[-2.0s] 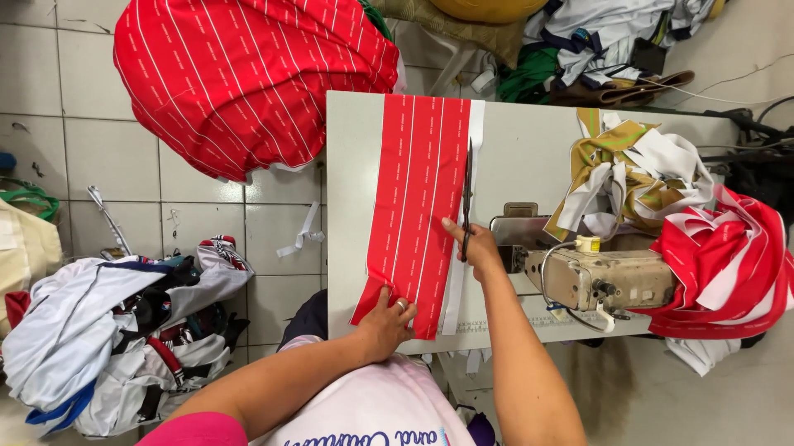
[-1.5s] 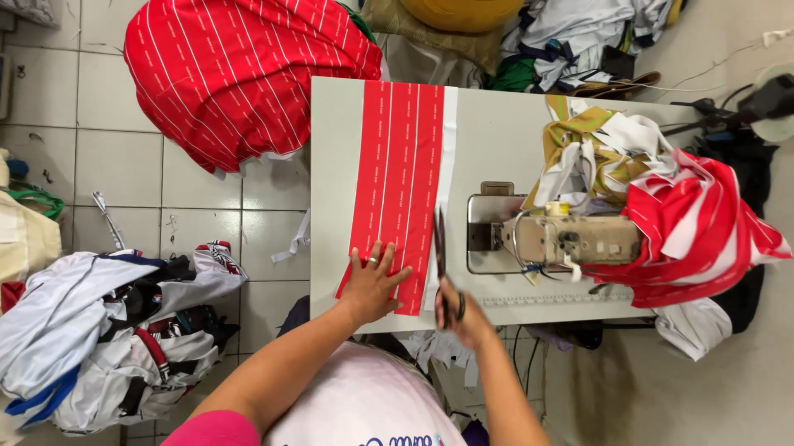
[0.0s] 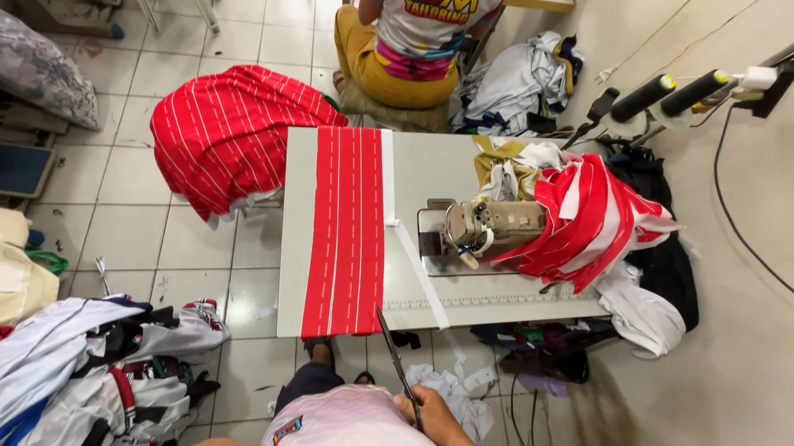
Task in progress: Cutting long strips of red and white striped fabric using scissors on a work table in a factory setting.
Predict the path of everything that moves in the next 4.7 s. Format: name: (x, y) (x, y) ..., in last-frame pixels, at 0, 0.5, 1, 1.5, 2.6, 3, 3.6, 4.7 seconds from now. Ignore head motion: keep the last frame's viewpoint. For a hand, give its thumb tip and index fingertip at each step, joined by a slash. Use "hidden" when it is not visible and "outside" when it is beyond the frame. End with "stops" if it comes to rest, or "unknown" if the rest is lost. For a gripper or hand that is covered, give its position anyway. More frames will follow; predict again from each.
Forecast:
black scissors: (399, 369) (379, 367) (346, 314) (336, 286) (329, 211) (330, 187) (330, 168) (372, 307)
right hand: (392, 395)/(405, 407) (375, 393)/(395, 404) (343, 333)/(347, 355) (328, 303)/(337, 322) (311, 226)/(329, 240) (314, 199)/(328, 216) (314, 177)/(328, 192) (367, 322)/(375, 343)

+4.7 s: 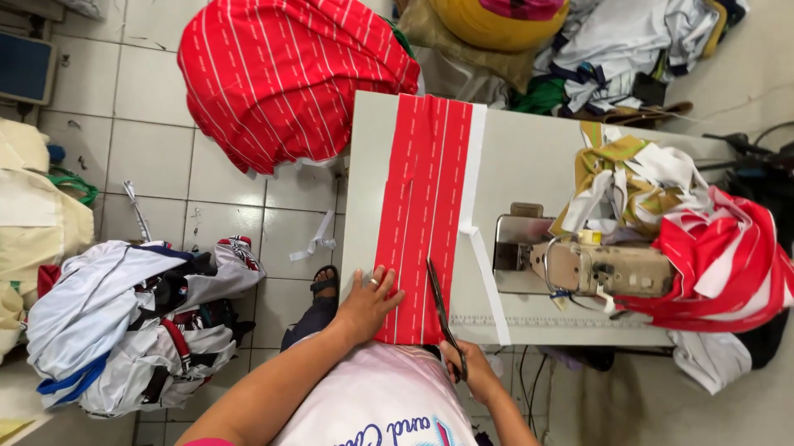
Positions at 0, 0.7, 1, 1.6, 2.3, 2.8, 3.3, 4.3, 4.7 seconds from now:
black scissors: (443, 320) (436, 259) (437, 241) (441, 192) (445, 164) (448, 148) (474, 286) (457, 255) (462, 232)
left hand: (380, 317)/(401, 294) (377, 321)/(401, 295) (378, 318)/(401, 294) (378, 303)/(400, 293) (378, 306)/(400, 292) (377, 307)/(399, 292) (393, 308)/(417, 291) (397, 329)/(420, 315) (397, 324)/(419, 318)
right hand: (439, 338)/(445, 359) (416, 273)/(425, 293) (416, 254)/(427, 275) (421, 206)/(433, 227) (424, 171)/(436, 191) (426, 156)/(441, 171) (465, 304)/(473, 325) (434, 274)/(445, 293) (436, 250)/(448, 271)

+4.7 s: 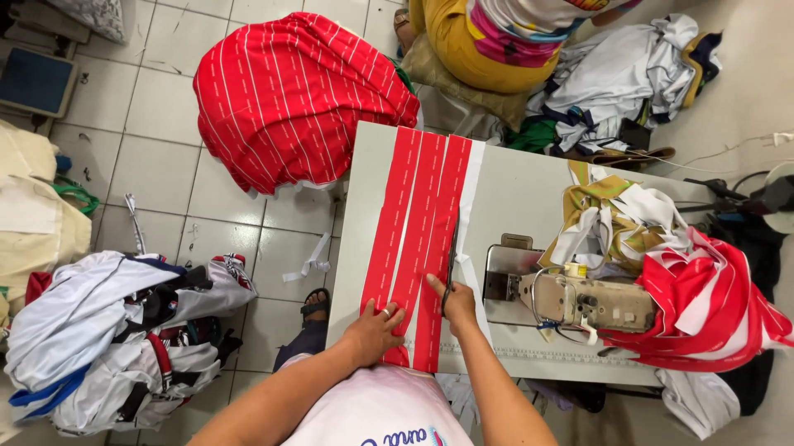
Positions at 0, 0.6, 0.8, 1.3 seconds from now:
black scissors: (452, 258) (461, 222) (463, 216) (466, 197)
left hand: (383, 346)/(405, 341) (395, 335)/(417, 325) stops
right hand: (425, 273)/(436, 296) (440, 232)/(447, 256) (437, 232)/(449, 252) (443, 209)/(457, 225)

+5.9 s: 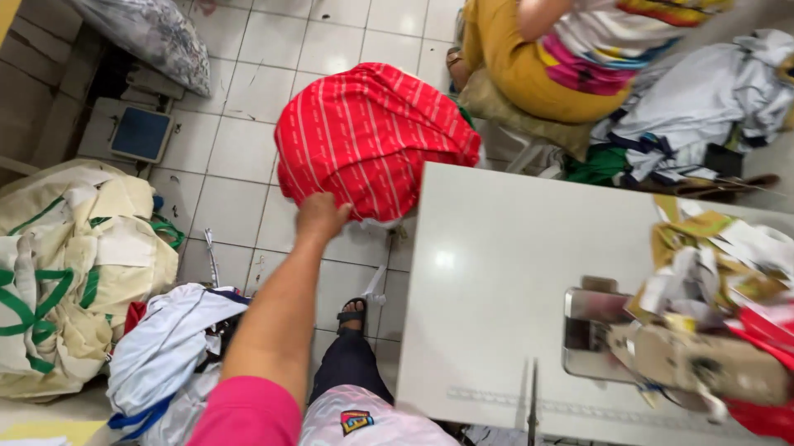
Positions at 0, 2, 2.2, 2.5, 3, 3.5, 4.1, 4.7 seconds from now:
black scissors: hidden hidden hidden (489, 394) (488, 386) (463, 384) (464, 367) (464, 376)
large red striped fabric sheet: (372, 142) (382, 63) (491, 76) (581, 167) (475, 213) (462, 220) (458, 187) (468, 195)
left hand: (347, 209)/(332, 209) outside outside outside (393, 215)/(387, 222) (357, 217)/(374, 205) (349, 155)/(343, 160) (339, 137)/(329, 144)

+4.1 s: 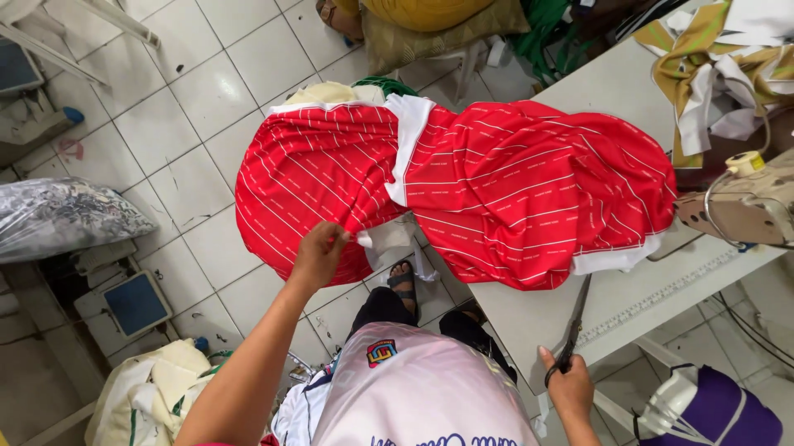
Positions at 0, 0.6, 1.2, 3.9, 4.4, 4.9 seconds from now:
black scissors: (573, 328) (577, 335) (578, 335) hidden (688, 267) (707, 303)
large red striped fabric sheet: (465, 192) (484, 199) (504, 206) (651, 220) (480, 249) (454, 222)
left hand: (347, 235)/(345, 242) (330, 232)/(327, 246) (305, 238)/(307, 249) outside (465, 401)/(445, 404) (515, 310)/(498, 250)
right hand: (543, 348)/(555, 371) (548, 353)/(563, 378) (551, 357)/(571, 379) outside (682, 308)/(690, 297) (699, 345)/(718, 353)

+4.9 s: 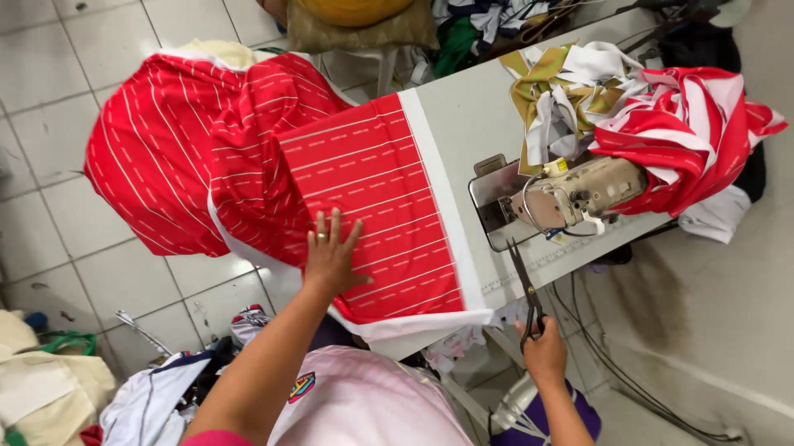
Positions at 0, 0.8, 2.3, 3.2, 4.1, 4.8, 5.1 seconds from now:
black scissors: (527, 291) (482, 369) (490, 362) (479, 344) (456, 293) (429, 239) (416, 211)
large red striped fabric sheet: (323, 192) (325, 204) (332, 211) (338, 232) (324, 230) (311, 211) (309, 212)
left hand: (368, 283)/(360, 223) (415, 331)/(409, 291) (437, 310)/(434, 252) (445, 332)/(422, 282) (442, 340)/(422, 287) (425, 330)/(417, 288) (414, 327)/(414, 286)
right hand: (517, 326)/(531, 334) (485, 396)/(485, 404) (490, 388)/(495, 389) (470, 375)/(487, 374) (441, 326)/(463, 328) (416, 270)/(438, 277) (405, 243)/(426, 251)

